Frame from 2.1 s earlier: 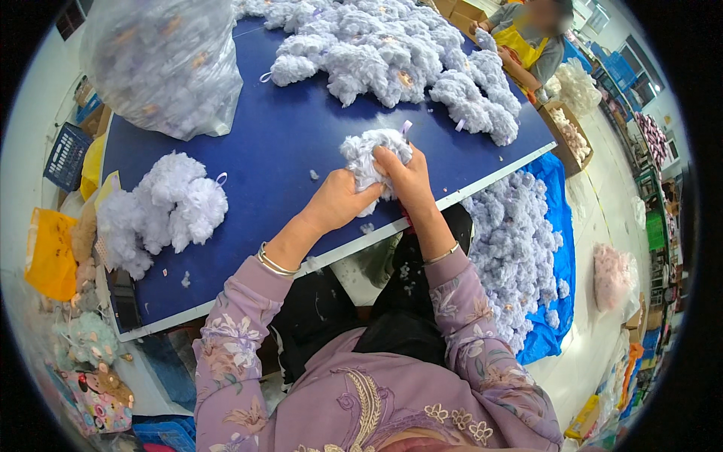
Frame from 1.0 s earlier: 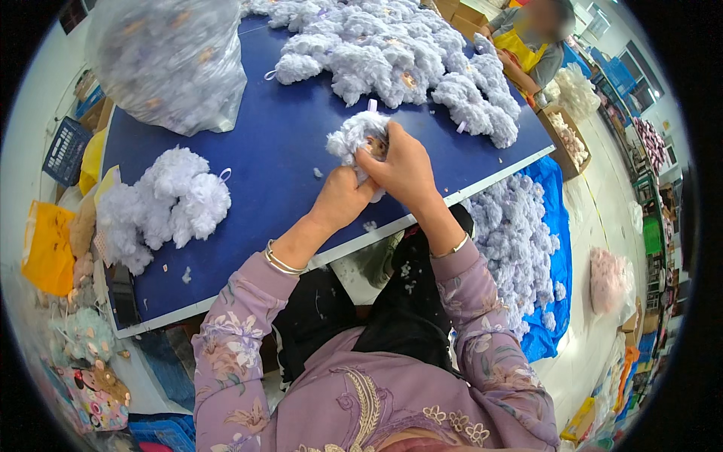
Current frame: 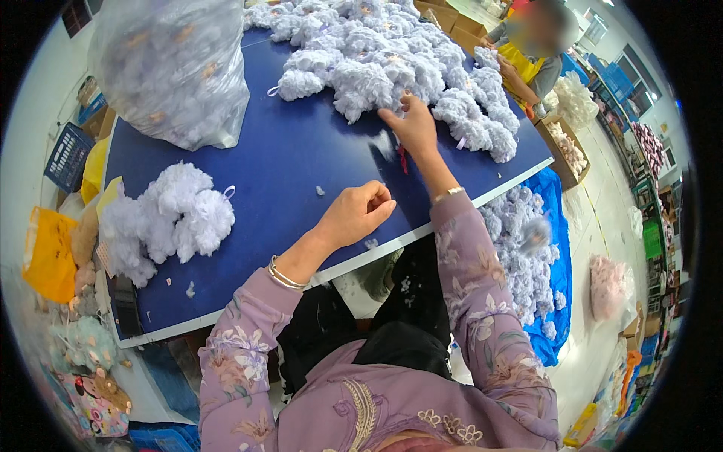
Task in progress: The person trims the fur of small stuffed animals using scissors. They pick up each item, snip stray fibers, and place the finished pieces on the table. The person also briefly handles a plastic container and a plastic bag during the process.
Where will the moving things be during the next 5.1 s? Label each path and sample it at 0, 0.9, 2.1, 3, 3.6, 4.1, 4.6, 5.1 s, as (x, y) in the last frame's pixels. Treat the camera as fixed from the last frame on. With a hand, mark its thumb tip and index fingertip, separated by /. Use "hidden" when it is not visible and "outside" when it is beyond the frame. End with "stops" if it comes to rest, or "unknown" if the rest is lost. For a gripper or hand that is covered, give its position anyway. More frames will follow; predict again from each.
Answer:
fluffy lavender plush doll: (400, 90) (404, 110) (378, 190) (371, 183) (369, 180) stops
small snip scissors with red cord: (401, 149) (408, 164) (408, 158) (404, 152) hidden hidden hidden (397, 147)
left hand: (393, 205)/(383, 205) (371, 181)/(368, 186) (384, 210)/(388, 185) (389, 215)/(392, 191) (384, 209)/(385, 187) (389, 212)/(388, 186) (380, 206)/(382, 185) (379, 208)/(381, 184)
right hand: (385, 113)/(404, 100) (405, 133)/(415, 134) (380, 174)/(388, 167) (382, 173)/(373, 159) (380, 167)/(367, 161) (375, 167)/(364, 159) (390, 154)/(372, 152) (370, 174)/(371, 156)

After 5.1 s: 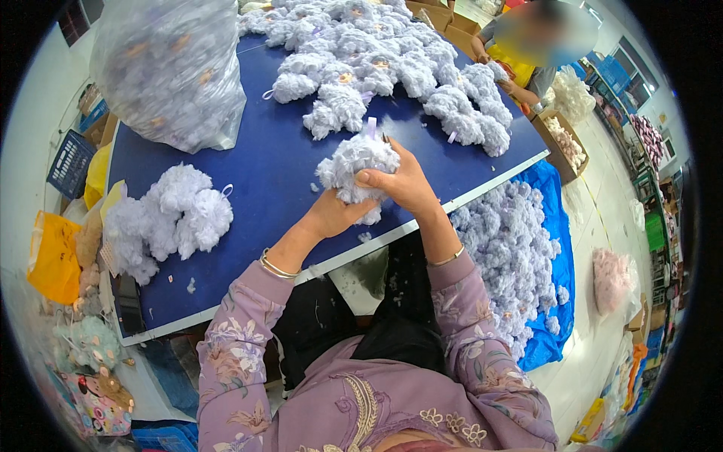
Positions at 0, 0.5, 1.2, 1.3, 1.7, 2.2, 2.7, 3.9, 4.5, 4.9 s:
fluffy lavender plush doll: (336, 107) (336, 107) (340, 104) (342, 106) (377, 177) (380, 173) (355, 170) (366, 180) stops
small snip scissors with red cord: (387, 142) (403, 150) (420, 158) (418, 158) (409, 155) (405, 158) (398, 159) (400, 158) stops
left hand: (373, 203)/(375, 180) (376, 206)/(374, 182) (332, 125)/(322, 104) (335, 132)/(325, 110) (354, 190)/(357, 165) (362, 187)/(369, 151) (356, 165)/(362, 165) (377, 198)/(379, 183) (383, 211)/(384, 186) (379, 208)/(382, 187)
right hand: (361, 170)/(363, 152) (367, 164)/(358, 158) (403, 156)/(397, 163) (401, 156)/(397, 163) (396, 154)/(385, 149) (387, 157)/(377, 162) (376, 159)/(374, 157) (379, 167)/(369, 159) (384, 162)/(374, 157) (384, 162)/(372, 158)

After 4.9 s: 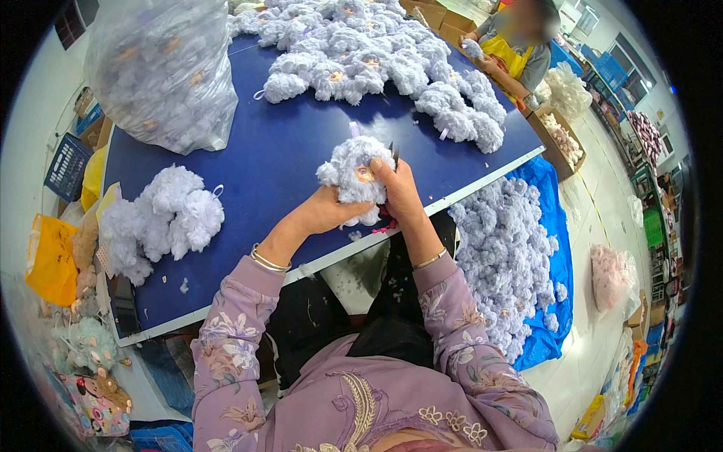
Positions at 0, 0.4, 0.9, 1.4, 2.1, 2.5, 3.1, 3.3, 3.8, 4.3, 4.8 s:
left hand: (370, 206)/(373, 185) (372, 205)/(374, 184) (368, 205)/(370, 182) (373, 205)/(370, 186) (369, 191)/(369, 179) (368, 191)/(367, 181) (366, 186)/(367, 170) (367, 188)/(368, 172) (345, 160)/(346, 158) (352, 174)/(355, 165) (348, 167)/(351, 158)

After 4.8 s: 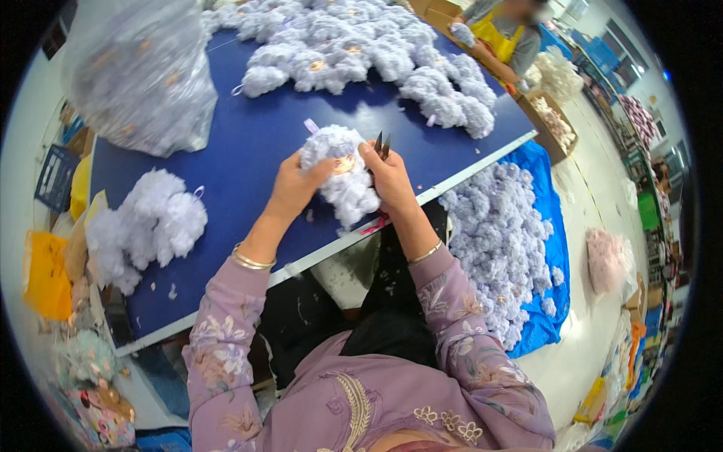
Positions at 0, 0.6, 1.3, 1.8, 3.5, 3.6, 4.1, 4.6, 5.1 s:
fluffy lavender plush doll: (436, 98) (434, 100) (334, 157) (332, 161) hidden hidden hidden hidden hidden
fluffy lavender plush doll: (478, 119) (478, 119) (478, 119) (478, 119) (424, 126) (379, 164) (334, 143) (351, 145) (348, 143)
small snip scissors with red cord: (382, 147) (452, 159) (409, 145) (371, 153) hidden (438, 193) (383, 182) (394, 138) (387, 144)
left hand: (330, 160)/(334, 151) (326, 156)/(329, 170) (316, 160)/(323, 138) (322, 154)/(320, 139) (332, 162)/(335, 148) (354, 183)/(352, 156) (325, 150)/(324, 142) (348, 169)/(343, 155) (345, 168)/(337, 146)
right hand: (364, 146)/(356, 151) (430, 125)/(446, 101) (379, 145)/(382, 139) (345, 173)/(347, 166) (438, 146)/(439, 128) (399, 180)/(389, 164) (348, 144)/(348, 141) (358, 141)/(352, 131) (357, 144)/(351, 133)

